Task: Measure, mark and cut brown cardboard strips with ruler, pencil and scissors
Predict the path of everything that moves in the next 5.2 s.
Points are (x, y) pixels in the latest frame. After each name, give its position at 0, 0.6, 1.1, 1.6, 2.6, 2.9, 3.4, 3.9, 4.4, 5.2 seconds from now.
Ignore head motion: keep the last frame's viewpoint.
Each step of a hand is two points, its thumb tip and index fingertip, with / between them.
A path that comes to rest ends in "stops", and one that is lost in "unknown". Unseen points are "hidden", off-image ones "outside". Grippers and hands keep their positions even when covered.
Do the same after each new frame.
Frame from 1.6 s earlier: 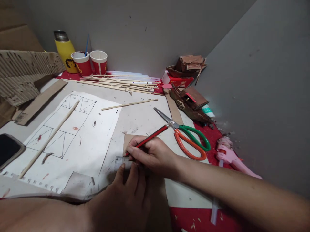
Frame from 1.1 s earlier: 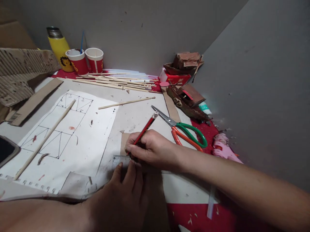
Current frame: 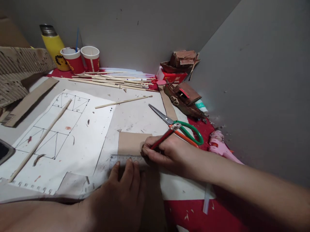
red and black pencil: (160, 140) (172, 146) (172, 154) (198, 186) (232, 181) (193, 168) (187, 165) (254, 207) (280, 207) (259, 187)
clear plastic ruler: (136, 160) (136, 161) (136, 160) (137, 162) (162, 148) (155, 138) (157, 137) (188, 172) stops
wide brown cardboard rectangle: (147, 180) (147, 180) (147, 180) (147, 180) (147, 180) (139, 182) (154, 195) outside outside (182, 219)
left hand: (142, 210)/(146, 175) (146, 216)/(146, 176) (146, 214)/(145, 176) (147, 219)/(144, 178) (125, 136)/(124, 126) (126, 153)/(123, 138) (135, 143)/(127, 134) (173, 169)/(151, 145) (197, 208)/(176, 173) (158, 171)/(157, 165)
right hand: (146, 151)/(157, 159) (153, 152)/(163, 163) (158, 155)/(166, 166) (173, 165)/(164, 158) (194, 161)/(187, 146) (174, 155)/(171, 143) (172, 154)/(169, 141) (201, 192)/(175, 179) (229, 196)/(197, 183) (229, 158)/(189, 151)

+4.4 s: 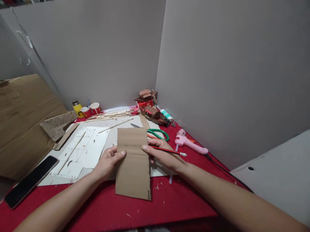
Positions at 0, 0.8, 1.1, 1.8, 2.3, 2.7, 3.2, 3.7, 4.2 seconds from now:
red and black pencil: (167, 150) (166, 147) (166, 144) (163, 150) (163, 153) (162, 152) (160, 149) (163, 147) (160, 151)
wide brown cardboard rectangle: (133, 162) (130, 164) (129, 168) (129, 171) (130, 175) (131, 171) (130, 171) (132, 170) (128, 170)
left hand: (128, 152)/(132, 150) (120, 148)/(126, 150) (122, 150)/(125, 156) (124, 156)/(125, 153) (122, 158)/(122, 154) (123, 158)/(123, 150) (124, 160)/(124, 150) (126, 159)/(127, 150) (122, 157)/(123, 144)
right hand: (140, 147)/(141, 152) (144, 135)/(142, 141) (147, 133)/(146, 134) (148, 137)/(145, 135) (146, 140)/(144, 137) (146, 141)/(143, 137) (146, 140)/(145, 136) (148, 138)/(147, 136) (145, 141)/(142, 138)

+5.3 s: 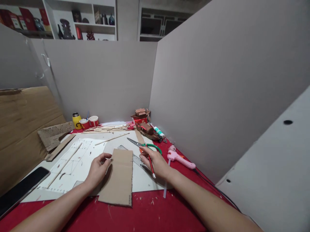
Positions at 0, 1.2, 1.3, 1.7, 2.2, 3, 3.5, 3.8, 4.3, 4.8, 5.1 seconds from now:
red and black pencil: (151, 163) (143, 173) (144, 173) (144, 172) (144, 172) (147, 171) (150, 171) (151, 171) (162, 142) (159, 143) (162, 143)
right hand: (141, 156)/(137, 149) (136, 170)/(131, 158) (135, 171)/(130, 158) (135, 170)/(130, 158) (135, 170)/(130, 158) (136, 167)/(132, 159) (138, 163)/(134, 158) (139, 163)/(134, 157) (156, 138)/(156, 136) (154, 140)/(156, 138) (152, 137)/(155, 139)

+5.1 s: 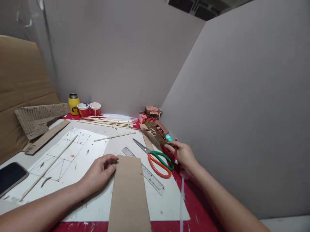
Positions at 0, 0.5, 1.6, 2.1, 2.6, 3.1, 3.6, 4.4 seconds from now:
red and black pencil: (176, 153) (189, 193) (195, 191) (194, 184) (191, 185) (191, 190) (193, 184) (191, 192)
cardboard model boat with curved roof and pink flag: (157, 136) (147, 155) (146, 163) (144, 160) (146, 165) (145, 167) (153, 157) (149, 167)
left hand: (116, 167)/(119, 162) (117, 151)/(117, 143) (121, 158)/(125, 149) (118, 153)/(122, 147) (119, 159)/(123, 151) (119, 160)/(124, 152) (111, 149)/(114, 144) (117, 157)/(119, 150)
right hand: (164, 144)/(165, 146) (161, 178)/(159, 178) (174, 175)/(173, 161) (171, 171)/(173, 151) (167, 176)/(165, 159) (166, 181)/(166, 161) (172, 173)/(179, 158) (167, 180)/(168, 163)

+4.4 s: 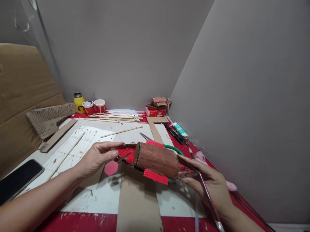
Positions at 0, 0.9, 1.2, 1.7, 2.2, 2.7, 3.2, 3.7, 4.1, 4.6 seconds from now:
red and black pencil: (205, 188) (200, 186) (202, 182) (203, 176) (200, 189) (197, 190) (201, 196) (212, 194) (210, 184) (216, 180)
cardboard model boat with curved roof and pink flag: (155, 161) (152, 156) (157, 148) (159, 142) (148, 152) (139, 154) (137, 157) (149, 160) (149, 157) (151, 155)
left hand: (119, 152)/(122, 145) (115, 140)/(121, 141) (112, 139)/(120, 142) (115, 142)/(122, 143) (126, 162)/(131, 153) (120, 149)/(124, 149) (121, 146)/(124, 150) (123, 152)/(130, 163) (123, 152)/(128, 159) (125, 154)/(128, 160)
right hand: (177, 175)/(177, 157) (175, 174)/(175, 156) (180, 169)/(181, 153) (178, 161)/(180, 147) (171, 172)/(171, 155) (170, 178)/(169, 156) (172, 182)/(173, 159) (180, 174)/(176, 172) (181, 167)/(174, 166) (182, 161)/(173, 157)

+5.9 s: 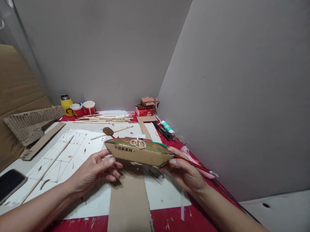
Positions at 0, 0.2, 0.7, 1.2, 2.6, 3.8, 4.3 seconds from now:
red and black pencil: (193, 164) (193, 165) (192, 164) (190, 157) (168, 199) (161, 178) (164, 174)
clear plastic ruler: (153, 170) (153, 170) (153, 170) (153, 170) (153, 170) (141, 157) (144, 154)
wide brown cardboard rectangle: (129, 197) (129, 197) (129, 197) (129, 197) (133, 192) (127, 197) (127, 197)
cardboard model boat with curved roof and pink flag: (139, 152) (138, 153) (136, 152) (163, 134) stops
left hand: (118, 160)/(120, 155) (116, 155)/(118, 156) (115, 153)/(118, 154) (116, 157)/(118, 153) (126, 200)/(136, 184) (119, 143)/(119, 138) (132, 150)/(135, 140)
right hand: (169, 160)/(167, 150) (168, 161)/(165, 152) (169, 158)/(165, 154) (173, 147)/(172, 148) (153, 192)/(143, 181) (155, 171)/(150, 160) (159, 167)/(152, 158)

